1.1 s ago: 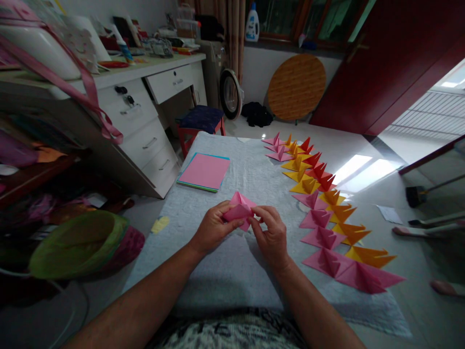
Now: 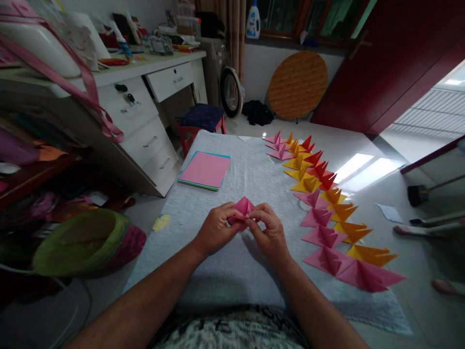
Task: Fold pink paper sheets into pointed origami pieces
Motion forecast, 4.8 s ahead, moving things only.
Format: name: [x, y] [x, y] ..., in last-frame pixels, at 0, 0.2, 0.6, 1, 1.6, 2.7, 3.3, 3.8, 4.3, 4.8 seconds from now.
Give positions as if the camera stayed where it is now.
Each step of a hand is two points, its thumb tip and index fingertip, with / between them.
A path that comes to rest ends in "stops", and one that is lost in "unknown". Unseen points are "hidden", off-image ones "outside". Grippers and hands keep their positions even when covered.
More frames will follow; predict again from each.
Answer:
partly folded pink origami paper: [243, 209] [243, 209] [245, 217] [246, 220] [245, 225] [238, 211] [237, 209] [238, 212] [235, 221] [233, 225]
left hand: [246, 222]/[247, 224] [249, 223]/[249, 226] [251, 228]/[249, 228] [251, 232]/[249, 234] [248, 231]/[244, 236] [244, 218]/[242, 218] [242, 214]/[239, 211] [242, 212]/[228, 190] [239, 210]/[232, 215] [235, 204]/[229, 216]
right hand: [247, 219]/[245, 220] [248, 219]/[246, 221] [256, 211]/[252, 212] [251, 215]/[254, 222] [246, 217]/[249, 220] [247, 220]/[246, 220] [249, 217]/[251, 220] [245, 219]/[250, 225] [239, 223]/[243, 228] [237, 225]/[244, 229]

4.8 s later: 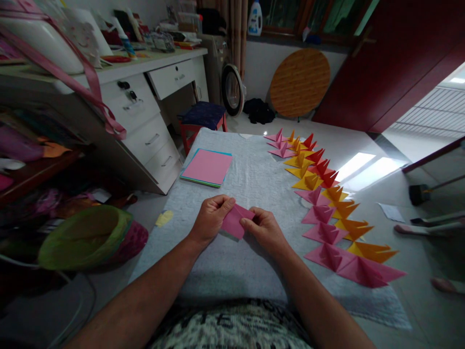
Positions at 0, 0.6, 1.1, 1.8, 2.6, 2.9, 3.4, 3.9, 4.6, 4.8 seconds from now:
partly folded pink origami paper: [235, 221] [241, 213] [243, 214] [241, 211] [239, 211] [243, 212] [247, 208] [244, 208] stops
left hand: [237, 200]/[231, 212] [249, 221]/[246, 219] [249, 223]/[244, 219] [245, 213]/[242, 218] [243, 213]/[240, 218] [242, 215]/[241, 219] [243, 217]/[246, 212] [244, 217]/[249, 217] stops
right hand: [239, 221]/[246, 225] [245, 215]/[248, 220] [247, 215]/[249, 215] [254, 213]/[251, 208] [252, 217]/[246, 212] [249, 218]/[242, 213] [251, 214]/[248, 213] [247, 217]/[244, 212] [261, 205]/[257, 208] [260, 206]/[257, 210]

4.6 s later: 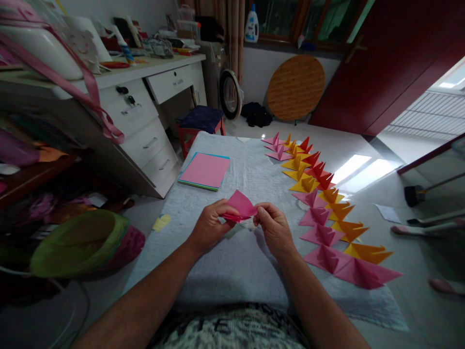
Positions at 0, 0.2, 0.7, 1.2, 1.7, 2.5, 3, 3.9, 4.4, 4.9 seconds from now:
partly folded pink origami paper: [240, 207] [240, 208] [240, 211] [239, 208] [239, 214] [239, 220] [239, 221] [241, 214] [242, 219] [241, 218]
left hand: [239, 219]/[240, 218] [241, 221]/[243, 220] [244, 226]/[244, 223] [241, 222]/[242, 221] [242, 223]/[237, 224] [242, 228]/[242, 228] [241, 230]/[241, 227] [243, 226]/[243, 227] [242, 228]/[243, 226] [240, 227]/[247, 223]
right hand: [258, 208]/[254, 211] [257, 208]/[254, 213] [255, 211]/[254, 213] [254, 214]/[254, 211] [257, 217]/[251, 211] [253, 227]/[248, 230] [249, 227]/[250, 212] [258, 220]/[259, 202] [254, 216]/[249, 216] [250, 216]/[247, 220]

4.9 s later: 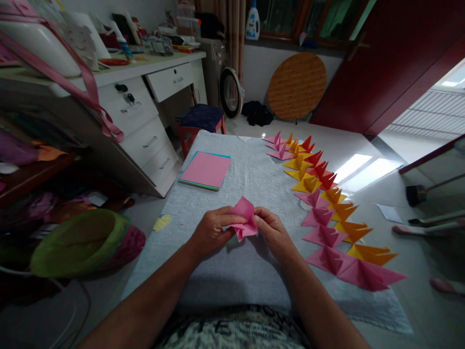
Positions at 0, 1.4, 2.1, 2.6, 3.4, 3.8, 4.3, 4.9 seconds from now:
partly folded pink origami paper: [243, 219] [243, 227] [246, 224] [246, 221] [237, 212] [236, 214] [236, 214] [238, 219]
left hand: [242, 228]/[249, 224] [248, 235]/[253, 234] [250, 237]/[253, 241] [249, 234]/[252, 235] [246, 224]/[243, 220] [244, 225]/[247, 220] [244, 224]/[244, 222] [246, 226]/[244, 225]
right hand: [252, 217]/[249, 221] [245, 225]/[252, 223] [250, 218]/[254, 225] [259, 210]/[260, 211] [252, 222]/[246, 217] [251, 223]/[246, 216] [255, 224]/[250, 214] [255, 216]/[251, 221]

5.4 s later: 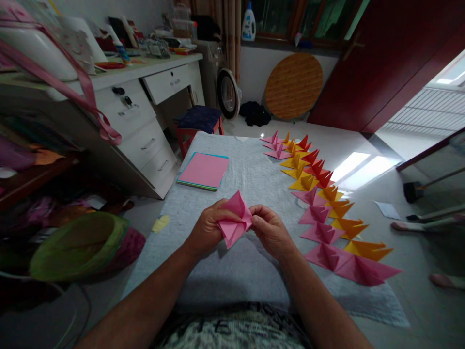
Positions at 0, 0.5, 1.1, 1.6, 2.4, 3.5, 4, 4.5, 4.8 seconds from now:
partly folded pink origami paper: [235, 219] [237, 221] [239, 218] [233, 206] [234, 210] [235, 210] [237, 209] [236, 215] [238, 216]
right hand: [252, 218]/[249, 216] [248, 218]/[247, 217] [247, 221]/[250, 218] [252, 220]/[254, 215] [249, 220]/[249, 220] [248, 220]/[246, 222] [247, 220]/[241, 219] [247, 224]/[242, 224] [255, 214]/[251, 214]

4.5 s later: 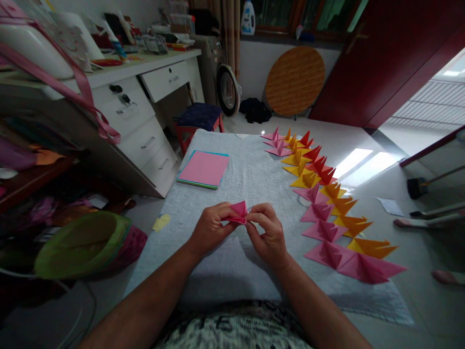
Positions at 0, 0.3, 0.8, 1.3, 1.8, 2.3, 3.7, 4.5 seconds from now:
partly folded pink origami paper: [237, 213] [239, 215] [239, 220] [239, 222] [240, 218] [246, 220] [250, 213] [243, 201]
left hand: [243, 221]/[243, 224] [242, 223]/[243, 225] [246, 224]/[236, 229] [247, 227]/[242, 203] [249, 221]/[230, 187] [256, 228]/[252, 230] [247, 217]/[253, 218] [242, 208]/[235, 194]
right hand: [248, 222]/[243, 222] [256, 212]/[252, 212] [247, 215]/[249, 221] [250, 213]/[253, 222] [244, 216]/[246, 219] [257, 204]/[257, 213] [252, 214]/[250, 211] [257, 209]/[260, 203]

